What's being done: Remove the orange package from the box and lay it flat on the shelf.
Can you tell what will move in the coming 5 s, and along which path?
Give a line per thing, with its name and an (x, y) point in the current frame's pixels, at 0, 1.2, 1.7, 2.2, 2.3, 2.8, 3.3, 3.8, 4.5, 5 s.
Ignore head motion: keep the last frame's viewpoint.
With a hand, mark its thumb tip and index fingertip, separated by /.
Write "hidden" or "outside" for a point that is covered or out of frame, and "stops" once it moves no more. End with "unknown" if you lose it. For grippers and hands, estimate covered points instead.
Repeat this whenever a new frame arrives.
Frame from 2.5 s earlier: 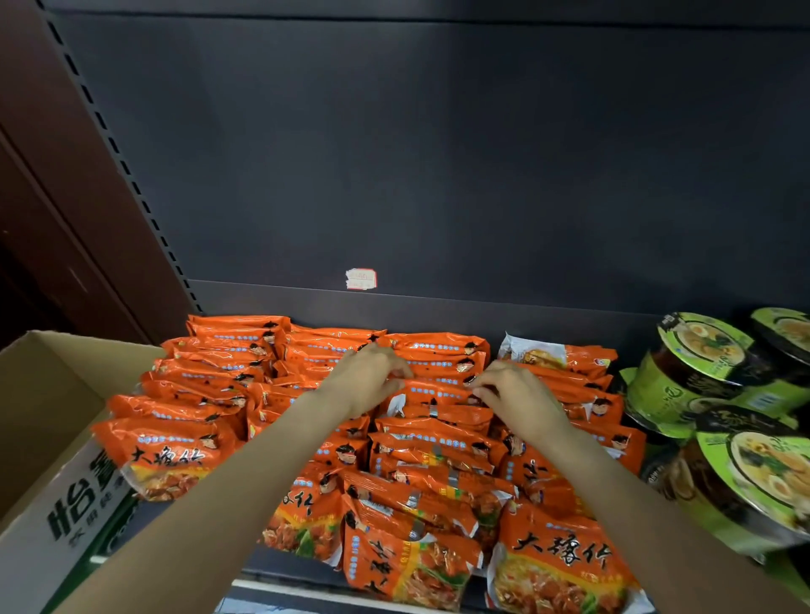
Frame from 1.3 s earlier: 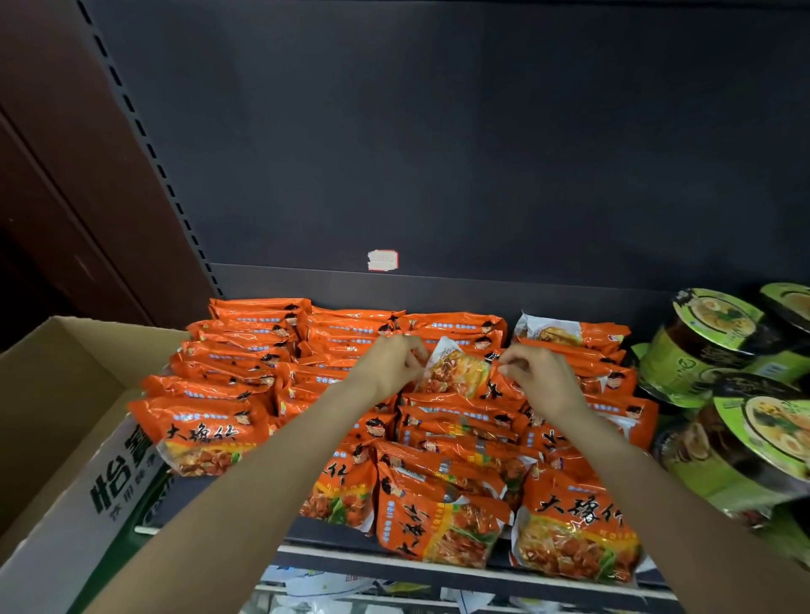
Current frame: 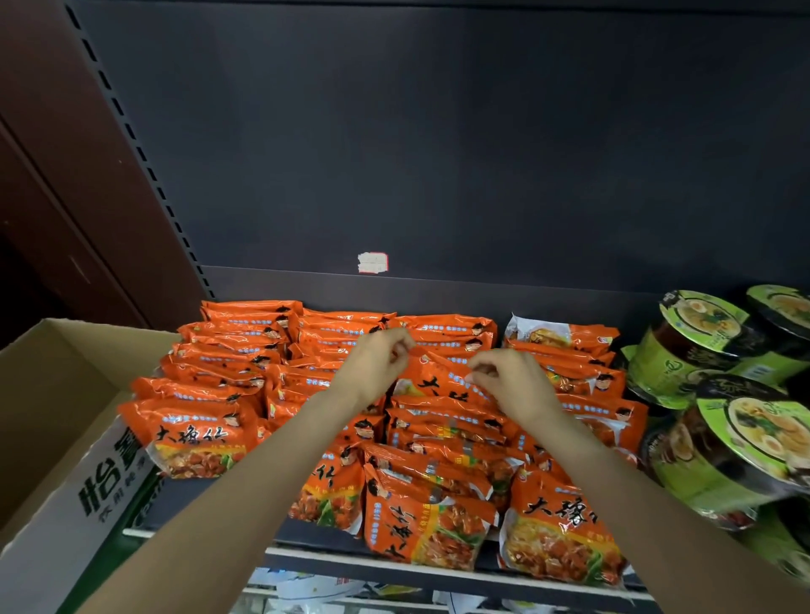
orange noodle packet: (445, 408) (446, 420) (433, 423) (441, 435) (445, 430) (447, 425) (444, 424) (426, 442) stops
orange noodle packet: (445, 428) (445, 428) (445, 428) (445, 428) (445, 428) (445, 428) (445, 428) (456, 450) (438, 429) (441, 432)
left hand: (404, 355)/(416, 345) (413, 427)/(413, 411) (382, 388)/(396, 384) (419, 405)/(422, 387) (405, 409)/(414, 400) (429, 427)/(425, 401) (434, 413)/(441, 398) (419, 463)/(424, 435) (389, 410)/(392, 408) (405, 446)/(400, 400)
right hand: (466, 377)/(461, 369) (479, 408)/(476, 394) (479, 390)/(471, 393) (505, 419)/(497, 414) (501, 417)/(494, 401) (473, 393)/(471, 382) (490, 417)/(486, 372) (492, 464)/(484, 440) (476, 432)/(473, 434) (473, 445)/(471, 442)

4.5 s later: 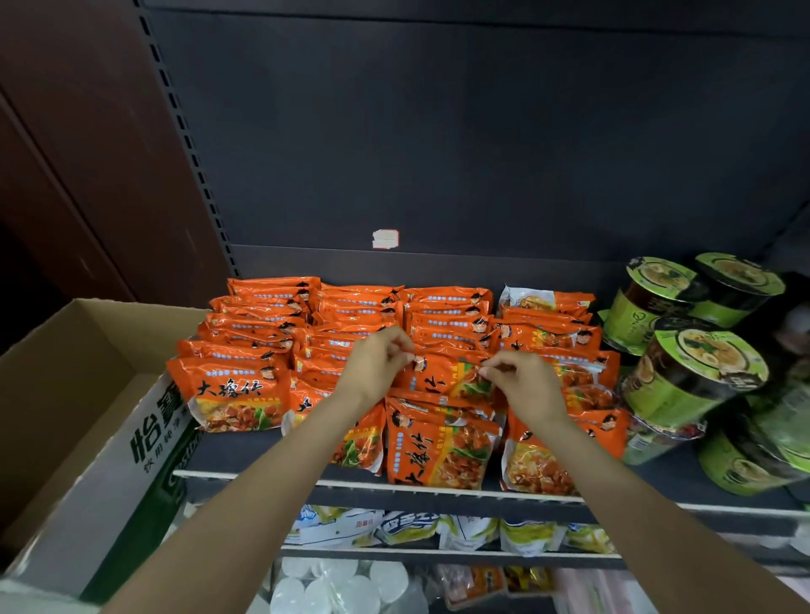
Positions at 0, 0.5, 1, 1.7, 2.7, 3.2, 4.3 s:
orange noodle packet: (440, 451) (440, 451) (440, 451) (440, 451) (440, 451) (440, 451) (462, 437)
left hand: (410, 352)/(412, 349) (422, 382)/(416, 348) (436, 367)/(438, 358) (413, 383)/(416, 367) (417, 420)/(418, 384) (419, 423)/(418, 378) (422, 432)/(424, 402)
right hand: (481, 367)/(479, 370) (479, 380)/(477, 380) (480, 385)/(482, 353) (492, 385)/(480, 334) (494, 407)/(485, 374) (499, 407)/(492, 400) (507, 438)/(504, 396)

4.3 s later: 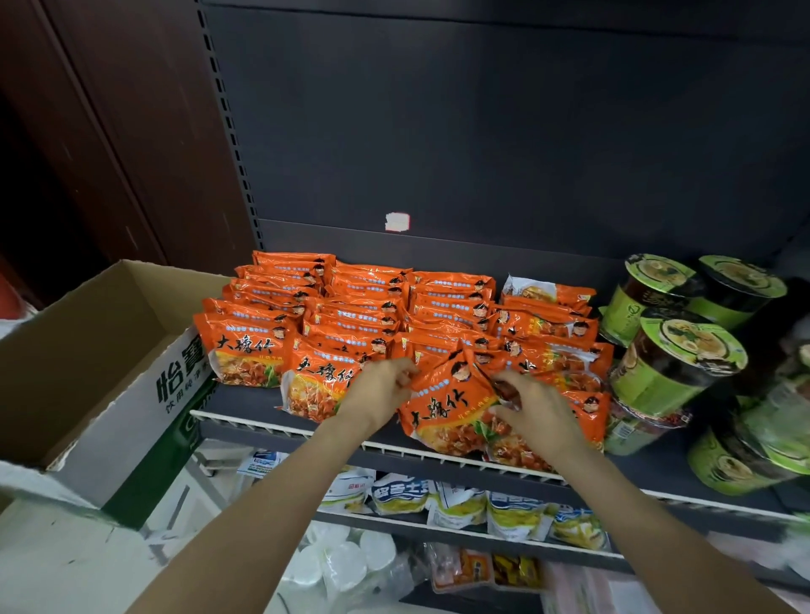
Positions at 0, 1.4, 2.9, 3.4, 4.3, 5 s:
orange noodle packet: (449, 405) (437, 417) (433, 409) (433, 409) (425, 411) (426, 411)
left hand: (411, 394)/(416, 369) (417, 415)/(435, 362) (433, 313)/(430, 297) (439, 296)/(438, 282) (352, 402)/(371, 323) (341, 388)/(370, 329)
right hand: (489, 406)/(491, 369) (460, 422)/(472, 360) (468, 318)/(479, 302) (465, 305)/(472, 286) (405, 400)/(421, 325) (397, 395)/(408, 329)

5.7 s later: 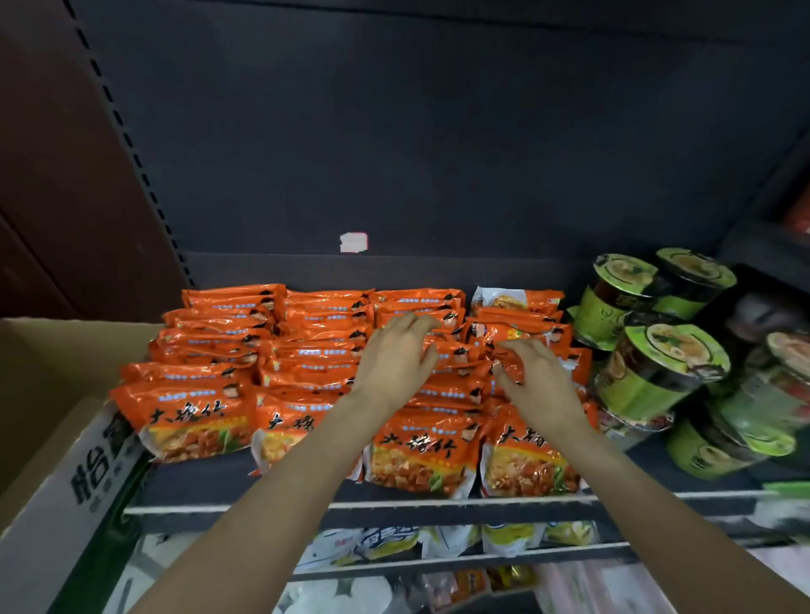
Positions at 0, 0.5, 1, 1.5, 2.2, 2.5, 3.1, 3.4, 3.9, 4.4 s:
orange noodle packet: (518, 300) (518, 300) (505, 299) (499, 294) (491, 284) (498, 280) (493, 283) (505, 280) stops
left hand: (432, 340)/(437, 316) (466, 302)/(467, 277) (474, 291)/(480, 290) (470, 296)/(473, 287) (480, 296)/(481, 272) (495, 295)/(494, 279) (471, 300)/(473, 294) (481, 315)/(487, 306) (467, 339)/(478, 337) (481, 322)/(487, 319)
right hand: (494, 365)/(498, 339) (502, 309)/(509, 281) (511, 299)/(511, 282) (518, 291)/(523, 280) (499, 287)/(505, 269) (504, 287)/(510, 276) (507, 304)/(506, 291) (529, 322)/(533, 301) (518, 329)/(523, 305) (524, 345)/(518, 333)

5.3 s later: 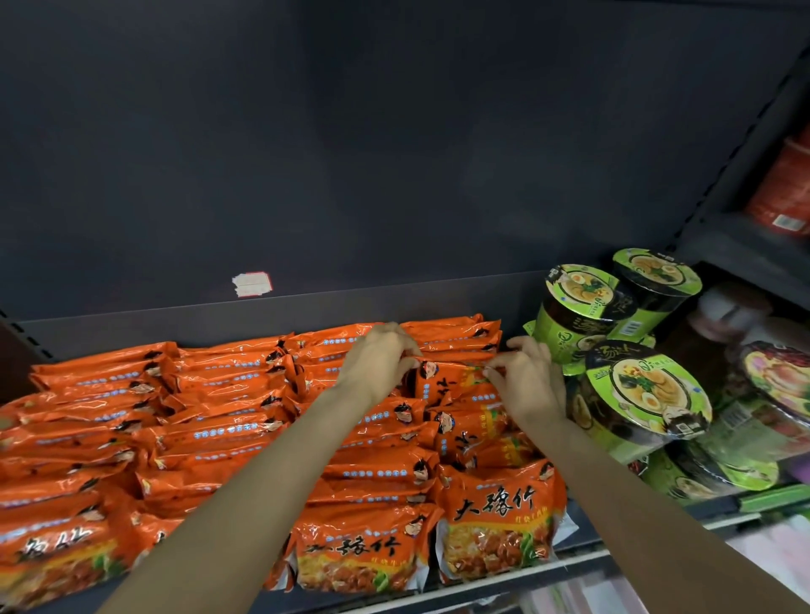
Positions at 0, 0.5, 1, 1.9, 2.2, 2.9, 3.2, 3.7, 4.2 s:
orange noodle packet: (453, 379) (460, 379) (462, 376) (471, 376) (473, 366) (463, 369) (463, 369) (463, 369) hidden
left hand: (416, 355)/(420, 347) (446, 359)/(443, 341) (447, 343)/(457, 336) (453, 391)/(462, 369) (452, 402)/(462, 386) (420, 390)/(422, 386) (434, 398)/(437, 377) (446, 423)/(440, 389) (474, 389)/(476, 387)
right hand: (488, 366)/(486, 362) (467, 365)/(465, 351) (492, 357)/(491, 364) (500, 378)/(484, 347) (491, 381)/(485, 358) (490, 375)/(486, 371) (467, 426)/(458, 393) (504, 398)/(501, 381) (502, 404)/(507, 394)

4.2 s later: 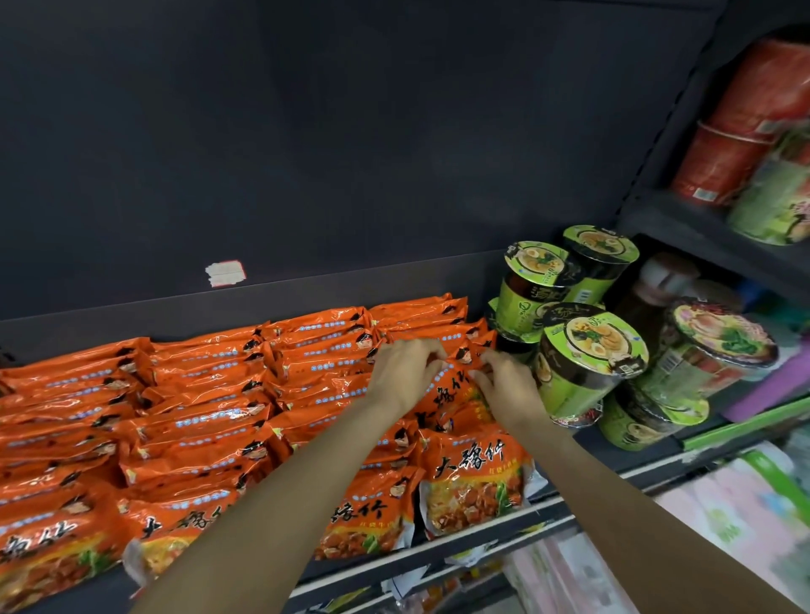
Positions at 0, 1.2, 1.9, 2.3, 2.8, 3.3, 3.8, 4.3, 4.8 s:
orange noodle packet: hidden (470, 418) (468, 415) (465, 417) (458, 405) (457, 397) (458, 410) (464, 417) hidden
orange noodle packet: (472, 475) (472, 475) (472, 475) (472, 475) (472, 475) (472, 475) (472, 475) (466, 476) (465, 452)
left hand: (446, 358)/(448, 356) (450, 416)/(458, 391) (451, 398)/(459, 381) (444, 406)/(443, 387) (451, 372)/(451, 357) (435, 385)/(431, 380) (445, 398)/(442, 382) (459, 485)/(435, 403) (395, 509)/(423, 400)
right hand: (472, 371)/(476, 362) (496, 433)/(500, 388) (489, 427)/(483, 369) (488, 425)/(484, 387) (468, 383)/(464, 352) (484, 365)/(482, 357) (471, 411)/(461, 382) (477, 458)/(469, 412) (480, 464)/(462, 416)

